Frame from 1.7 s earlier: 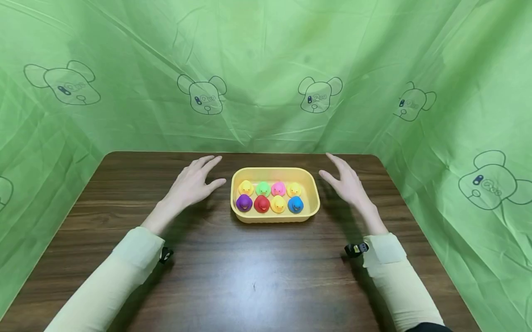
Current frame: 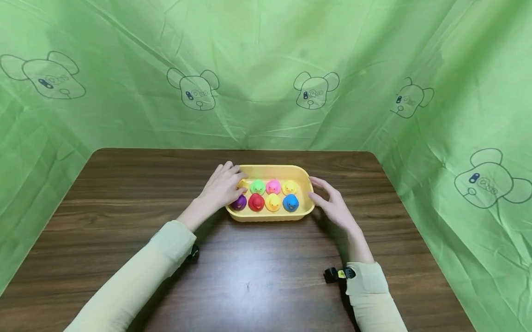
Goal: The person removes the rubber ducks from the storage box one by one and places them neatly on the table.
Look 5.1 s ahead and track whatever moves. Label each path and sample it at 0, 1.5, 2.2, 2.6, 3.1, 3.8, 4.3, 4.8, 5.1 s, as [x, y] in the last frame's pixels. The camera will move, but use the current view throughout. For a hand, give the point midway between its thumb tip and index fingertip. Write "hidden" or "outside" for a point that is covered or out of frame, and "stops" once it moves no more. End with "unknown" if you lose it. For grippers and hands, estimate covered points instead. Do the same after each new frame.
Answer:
yellow rubber duck: [243, 185] [244, 183] [227, 172] [214, 176] [210, 184] stops
left hand: [245, 184] [243, 182] [227, 171] [213, 175] [209, 182] [209, 184] [217, 176] [239, 173] [253, 177]

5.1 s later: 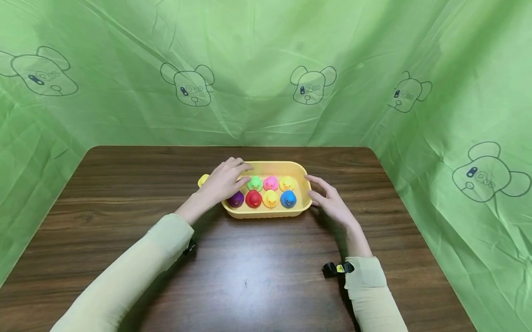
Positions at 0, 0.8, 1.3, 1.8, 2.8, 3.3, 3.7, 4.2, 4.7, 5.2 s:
green rubber duck: [255, 184] [257, 184] [257, 184] [256, 183] [229, 168] [203, 171] [193, 174] [187, 179] stops
left hand: [250, 174] [258, 183] [258, 184] [256, 181] [229, 168] [202, 170] [191, 172] [183, 178] [184, 181] [184, 182]

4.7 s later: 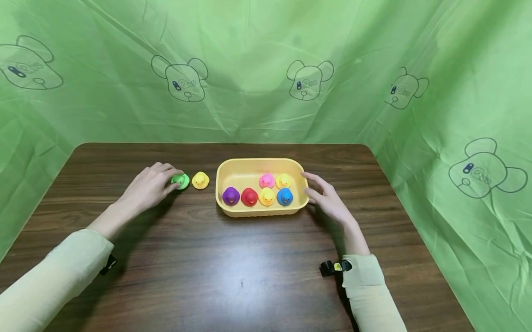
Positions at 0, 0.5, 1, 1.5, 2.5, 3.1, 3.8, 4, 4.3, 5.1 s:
pink rubber duck: [267, 181] [267, 181] [267, 181] [267, 181] [267, 181] [267, 181] [267, 180] [267, 180] [265, 180] [255, 174]
left hand: [178, 180] [178, 181] [179, 176] [209, 166] [256, 167] [270, 175] [269, 179] [268, 179] [266, 178] [255, 174]

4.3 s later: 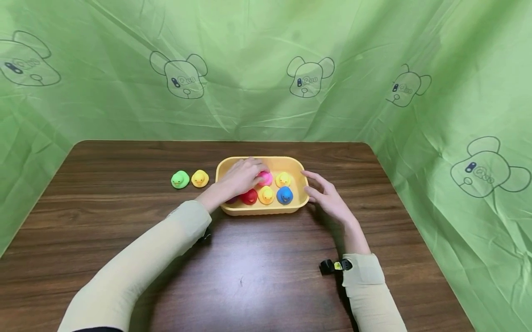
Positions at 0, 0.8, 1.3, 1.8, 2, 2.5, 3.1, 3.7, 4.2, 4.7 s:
pink rubber duck: [264, 178] [255, 172] [237, 168] [211, 165] [201, 164] [178, 167] [160, 173] [158, 180] stops
left hand: [266, 176] [255, 172] [236, 169] [208, 164] [199, 164] [174, 168] [155, 172] [155, 177] stops

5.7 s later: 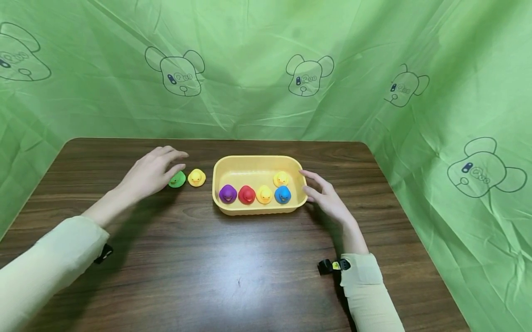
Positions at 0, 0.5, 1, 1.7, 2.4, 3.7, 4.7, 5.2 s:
left hand: [182, 161] [206, 160] [234, 162] [270, 165] [287, 169] [284, 177] [282, 176] [277, 174]

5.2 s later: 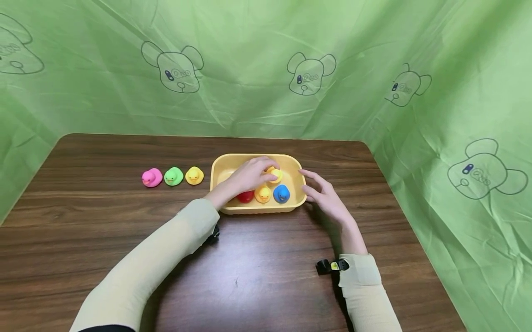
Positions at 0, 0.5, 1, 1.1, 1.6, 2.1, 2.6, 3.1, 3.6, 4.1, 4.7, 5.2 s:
yellow rubber duck: [274, 174] [265, 169] [257, 171] [255, 171] [242, 169] [222, 164] [200, 159] [170, 158] [139, 164] [128, 173] [129, 179] [129, 180]
left hand: [277, 173] [268, 169] [259, 170] [257, 170] [242, 169] [221, 163] [198, 156] [168, 154] [135, 162] [124, 170] [125, 176] [124, 177]

